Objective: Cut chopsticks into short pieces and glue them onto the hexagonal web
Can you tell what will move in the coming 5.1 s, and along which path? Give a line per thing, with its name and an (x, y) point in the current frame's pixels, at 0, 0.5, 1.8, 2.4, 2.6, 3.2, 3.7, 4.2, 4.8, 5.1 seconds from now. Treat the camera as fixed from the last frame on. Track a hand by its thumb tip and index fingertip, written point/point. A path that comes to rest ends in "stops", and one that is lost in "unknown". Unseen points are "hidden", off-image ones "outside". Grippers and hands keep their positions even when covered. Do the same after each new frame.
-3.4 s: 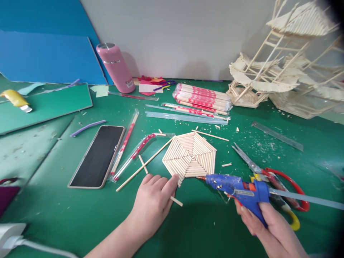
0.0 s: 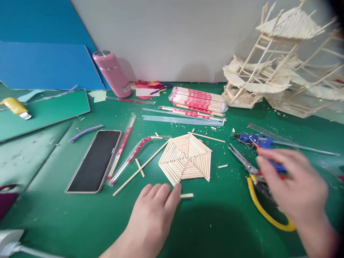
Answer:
short wooden chopstick piece: (180, 196) (191, 189) (191, 181) (191, 181) (191, 181) (191, 180) (192, 179) stops
left hand: (171, 198)/(181, 188) (177, 193)/(177, 199) (180, 182)/(177, 175) (181, 181)/(178, 176) (181, 181)/(177, 176) (181, 179)/(178, 175) (181, 179)/(177, 175) (181, 178)/(177, 174) (181, 179)/(177, 177) (181, 178)/(177, 178)
right hand: (261, 164)/(256, 153) (208, 192)/(204, 191) (207, 185)/(201, 182) (207, 184)/(201, 182) (208, 184)/(201, 181) (206, 183)/(200, 180) (209, 181)/(205, 173) stops

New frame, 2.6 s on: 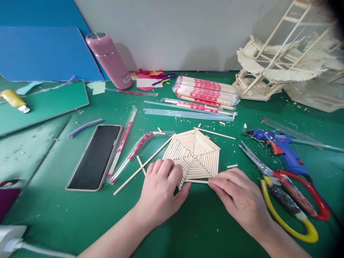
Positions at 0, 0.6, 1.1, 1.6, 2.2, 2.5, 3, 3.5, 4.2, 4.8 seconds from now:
short wooden chopstick piece: (197, 181) (196, 180) (198, 179) (198, 178) (199, 179) (199, 178) (199, 178) (196, 179) (204, 178) (204, 178)
left hand: (186, 181)/(181, 175) (186, 179)/(182, 174) (185, 179)/(181, 174) (185, 178)/(181, 173) (185, 179)/(181, 177) (185, 178)/(182, 177) (186, 180)/(182, 178) (186, 179)/(181, 174) (201, 183)/(203, 183) (200, 182)/(201, 185)
right hand: (215, 186)/(208, 182) (214, 184)/(207, 181) (217, 182)/(213, 173) (218, 181)/(212, 174) (218, 182)/(213, 174) (217, 181)/(213, 174) (222, 179)/(218, 163) (221, 186)/(213, 174) (224, 181)/(212, 171) (222, 182)/(212, 172)

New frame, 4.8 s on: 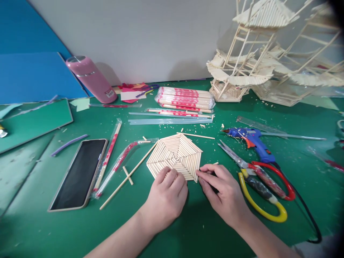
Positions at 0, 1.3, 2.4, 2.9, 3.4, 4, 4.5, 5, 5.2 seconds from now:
short wooden chopstick piece: (187, 180) (187, 181) (182, 181) stops
left hand: (183, 184)/(185, 187) (184, 183)/(186, 185) (168, 181)/(171, 180) (169, 181)/(171, 179) (168, 183)/(172, 181) (142, 178)/(150, 172) (169, 195)/(168, 172) (161, 191)/(167, 176) (160, 191)/(167, 178)
right hand: (203, 181)/(194, 173) (202, 181)/(194, 174) (195, 181)/(197, 175) (195, 181)/(197, 175) (194, 182)/(197, 175) (202, 181)/(202, 176) (215, 176)/(214, 170) (204, 139)/(204, 132) (192, 139)/(191, 131)

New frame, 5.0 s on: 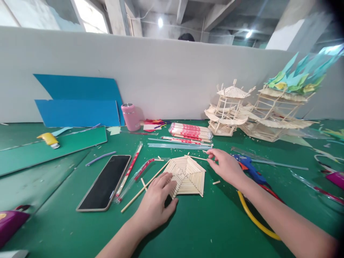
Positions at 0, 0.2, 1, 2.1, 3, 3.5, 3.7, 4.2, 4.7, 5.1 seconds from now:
wooden chopstick piece: (198, 158) (198, 158) (188, 195) (190, 195) (188, 195) (188, 195) (188, 195) stops
left hand: (173, 199)/(178, 186) (173, 199)/(179, 187) (173, 192)/(176, 195) (171, 196)/(179, 191) (174, 198)/(179, 194) (178, 194)/(181, 191) stops
right hand: (207, 158)/(207, 154) (198, 160)/(197, 154) (196, 189)/(189, 189) (206, 198)/(199, 197) (205, 201)/(198, 197) (204, 199)/(199, 198) (204, 198)/(199, 197) (203, 195)/(200, 194) (203, 196)/(199, 194) (208, 195)/(202, 189)

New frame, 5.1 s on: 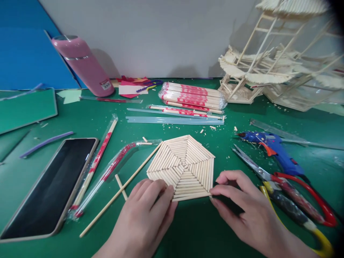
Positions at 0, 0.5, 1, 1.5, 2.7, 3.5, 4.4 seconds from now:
wooden chopstick piece: (188, 198) (187, 198) (189, 200) (189, 200) (189, 200) (195, 198) (203, 194)
left hand: (170, 200)/(177, 193) (170, 202)/(177, 193) (169, 204)/(177, 195) (170, 204)/(177, 194) (171, 204)/(176, 191) (193, 202)/(198, 197) (202, 196)/(203, 197)

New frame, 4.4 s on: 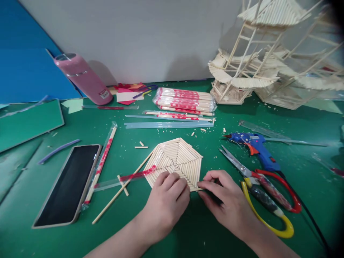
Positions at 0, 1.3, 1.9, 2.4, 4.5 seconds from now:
wooden chopstick piece: (190, 190) (194, 190) (196, 195) (205, 206) (183, 186)
scissors with red and yellow handles: (257, 185) (257, 185) (257, 185) (257, 185) (213, 204)
left hand: (189, 192)/(191, 192) (191, 192)/(191, 195) (193, 197)/(196, 199) (202, 209)/(205, 214) (178, 200)/(183, 203)
right hand: (206, 192)/(197, 185) (203, 191)/(196, 192) (205, 197)/(200, 201) (216, 209)/(210, 210) (221, 230)/(222, 190)

